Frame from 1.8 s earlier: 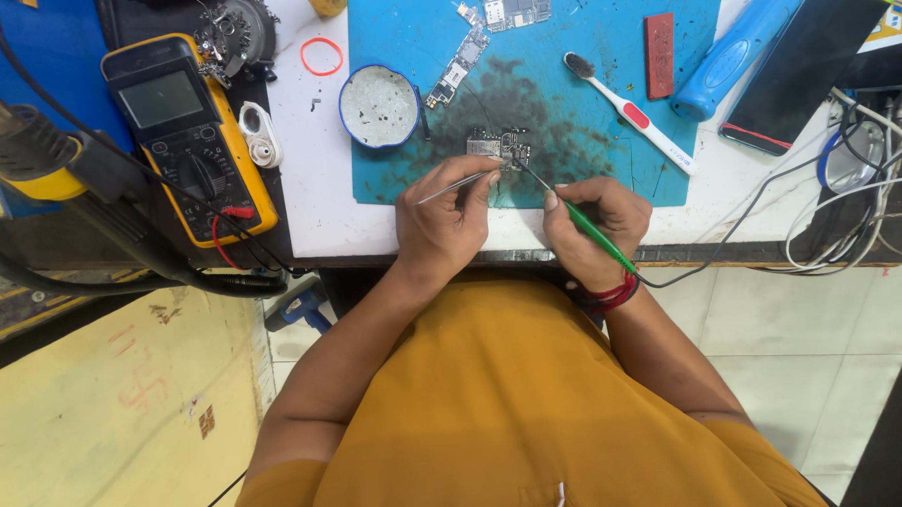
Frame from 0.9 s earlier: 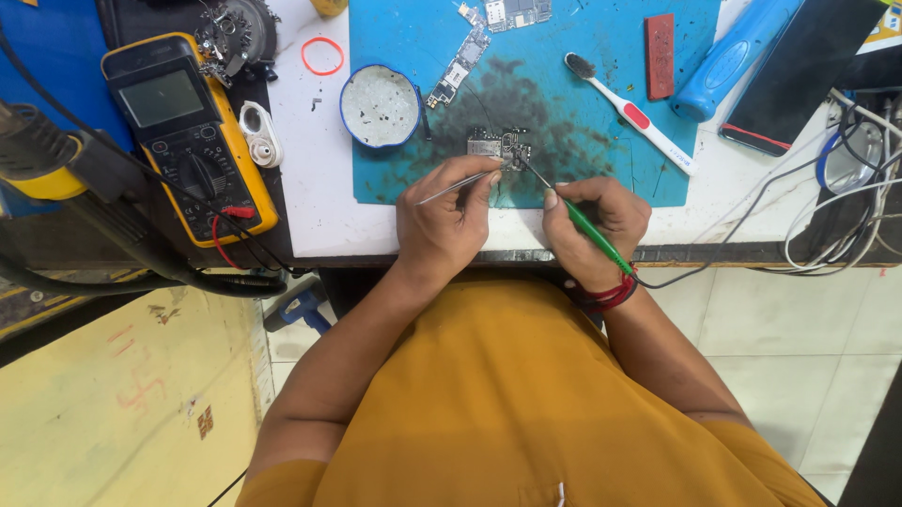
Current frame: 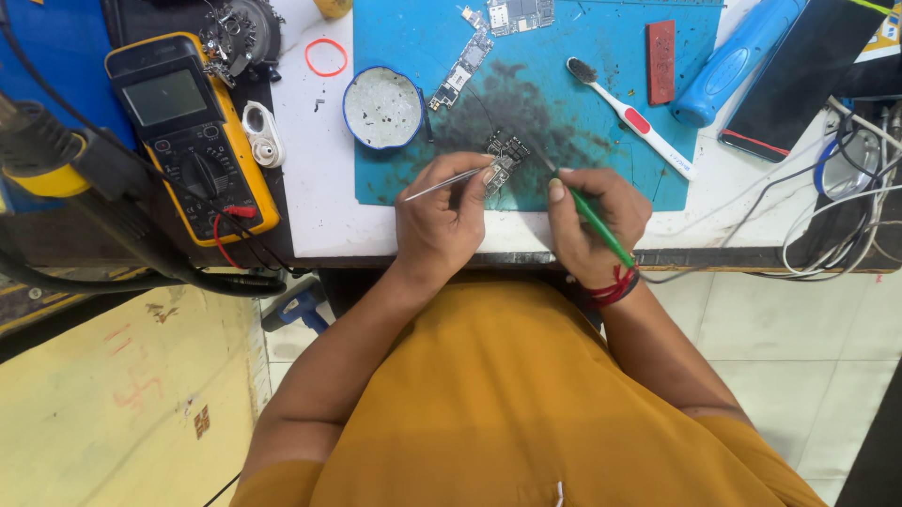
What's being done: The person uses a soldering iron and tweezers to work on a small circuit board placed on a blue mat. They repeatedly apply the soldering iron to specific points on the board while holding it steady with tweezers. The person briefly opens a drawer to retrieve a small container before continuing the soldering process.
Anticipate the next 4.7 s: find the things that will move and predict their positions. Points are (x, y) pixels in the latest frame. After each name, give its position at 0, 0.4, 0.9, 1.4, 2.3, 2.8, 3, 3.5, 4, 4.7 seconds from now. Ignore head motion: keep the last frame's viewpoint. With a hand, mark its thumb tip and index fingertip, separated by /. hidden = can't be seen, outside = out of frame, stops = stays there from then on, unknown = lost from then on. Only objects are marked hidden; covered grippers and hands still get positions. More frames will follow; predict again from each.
right hand: (556, 182)/(570, 173) (546, 182)/(560, 181) (545, 183)/(556, 181) (545, 186)/(556, 184) (548, 182)/(559, 182) (547, 182)/(559, 182) (548, 183)/(559, 182) (552, 193)/(566, 191) (548, 193)/(560, 193) (544, 197)/(557, 197)

